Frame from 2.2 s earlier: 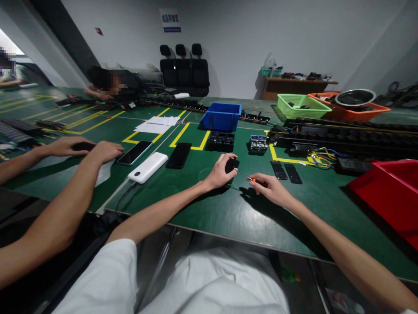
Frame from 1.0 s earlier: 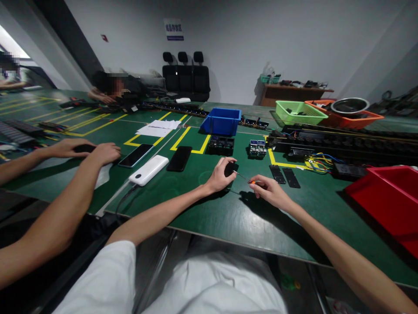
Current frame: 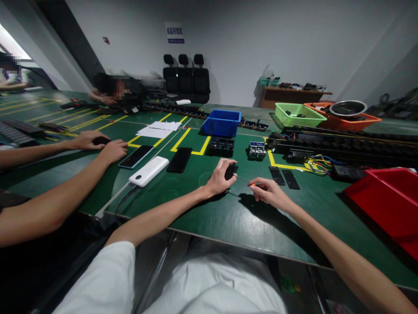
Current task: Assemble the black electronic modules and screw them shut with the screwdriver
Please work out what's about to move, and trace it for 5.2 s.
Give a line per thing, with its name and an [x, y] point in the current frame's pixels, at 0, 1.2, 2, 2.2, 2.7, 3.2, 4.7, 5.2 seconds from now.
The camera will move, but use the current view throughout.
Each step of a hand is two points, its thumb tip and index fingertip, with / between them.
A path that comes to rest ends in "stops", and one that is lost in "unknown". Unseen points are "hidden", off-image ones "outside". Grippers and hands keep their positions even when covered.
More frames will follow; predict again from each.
orange and black screwdriver: [254, 185] [255, 182] [257, 177] [257, 177] [257, 177] [259, 175] [255, 176] [255, 176]
right hand: [251, 187]/[248, 188] [255, 189]/[251, 185] [261, 175]/[259, 184] [260, 177]/[258, 183] [259, 182]/[257, 178] [265, 173]/[263, 175] [260, 176]/[260, 178] [260, 176]/[259, 178]

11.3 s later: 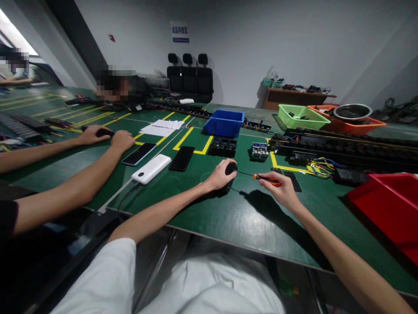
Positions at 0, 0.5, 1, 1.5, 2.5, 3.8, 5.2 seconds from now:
right hand: [260, 182]/[258, 177] [269, 172]/[263, 175] [264, 176]/[262, 177] [263, 177]/[261, 177] stops

